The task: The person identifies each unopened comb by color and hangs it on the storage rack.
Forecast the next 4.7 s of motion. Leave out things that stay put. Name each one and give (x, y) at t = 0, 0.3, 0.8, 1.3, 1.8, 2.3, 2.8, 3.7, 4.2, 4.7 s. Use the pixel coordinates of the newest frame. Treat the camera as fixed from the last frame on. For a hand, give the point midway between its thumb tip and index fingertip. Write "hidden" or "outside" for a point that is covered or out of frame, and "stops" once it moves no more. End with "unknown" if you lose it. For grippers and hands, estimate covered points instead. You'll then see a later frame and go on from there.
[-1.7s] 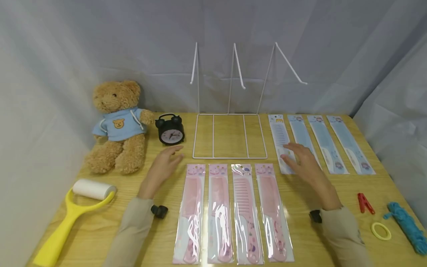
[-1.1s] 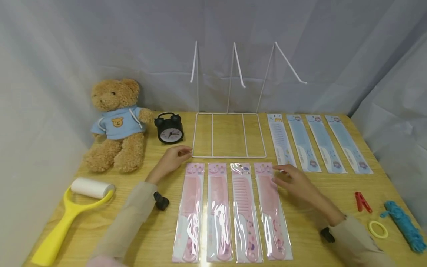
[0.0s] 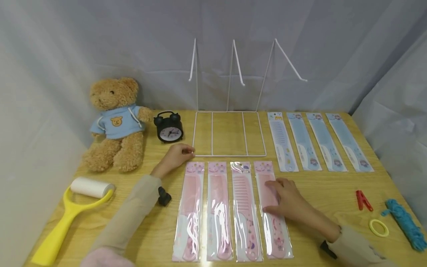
pink fine-tooth comb in packaging: (272, 207) (273, 207) (273, 206) (273, 203) (264, 170) (254, 140) (244, 134) (242, 126) (235, 110) (233, 95)
right hand: (257, 193) (257, 194) (259, 193) (263, 187) (262, 163) (255, 140) (247, 134) (242, 125) (234, 109) (232, 96)

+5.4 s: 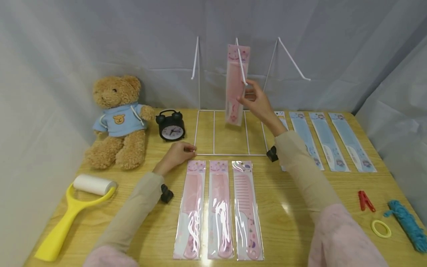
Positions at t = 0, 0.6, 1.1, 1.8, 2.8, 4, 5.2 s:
pink wide-tooth comb in packaging: (247, 208) (247, 208) (247, 208) (247, 208) (247, 208) (247, 208) (256, 206)
right hand: (235, 92) (237, 92) (241, 100) (247, 117) (249, 164) (238, 194) (243, 194)

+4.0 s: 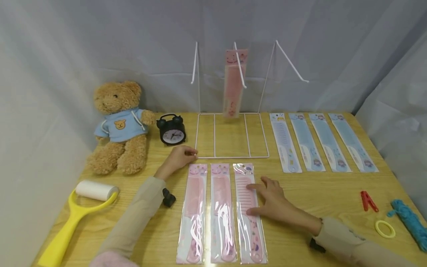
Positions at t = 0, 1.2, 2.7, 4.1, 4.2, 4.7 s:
pink wide-tooth comb in packaging: (249, 211) (258, 208) (254, 185) (241, 132) (241, 129) (236, 114)
right hand: (240, 196) (244, 196) (252, 172) (244, 128) (243, 126) (237, 111)

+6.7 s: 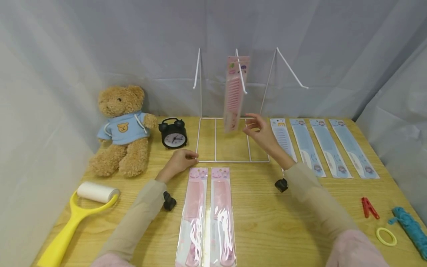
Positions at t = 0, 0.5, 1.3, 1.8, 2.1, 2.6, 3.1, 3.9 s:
pink fine-tooth comb in packaging: (222, 215) (222, 215) (222, 215) (222, 215) (222, 215) (229, 214) (234, 212) (235, 212)
right hand: (238, 122) (230, 151) (226, 189) (218, 197) (216, 200) (219, 200) (223, 202) (227, 202)

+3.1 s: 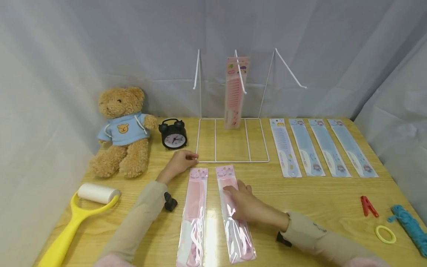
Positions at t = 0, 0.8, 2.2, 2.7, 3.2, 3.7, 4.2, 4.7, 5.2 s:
pink fine-tooth comb in packaging: (234, 212) (235, 212) (234, 213) (232, 186) (239, 151) (239, 143) (237, 137) (234, 120) (236, 112)
right hand: (223, 201) (227, 202) (228, 199) (231, 176) (242, 152) (242, 143) (239, 136) (234, 120) (235, 114)

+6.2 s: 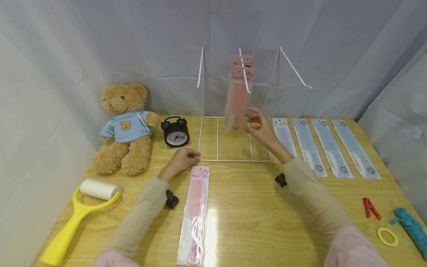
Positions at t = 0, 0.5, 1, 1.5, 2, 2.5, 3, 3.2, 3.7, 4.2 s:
pink fine-tooth comb in packaging: (195, 214) (195, 214) (195, 214) (195, 214) (195, 214) (196, 213) (195, 213) (201, 213) (207, 212) (216, 204)
right hand: (240, 119) (236, 130) (225, 155) (212, 178) (204, 188) (191, 193) (189, 196) (193, 196) (194, 197) (203, 193)

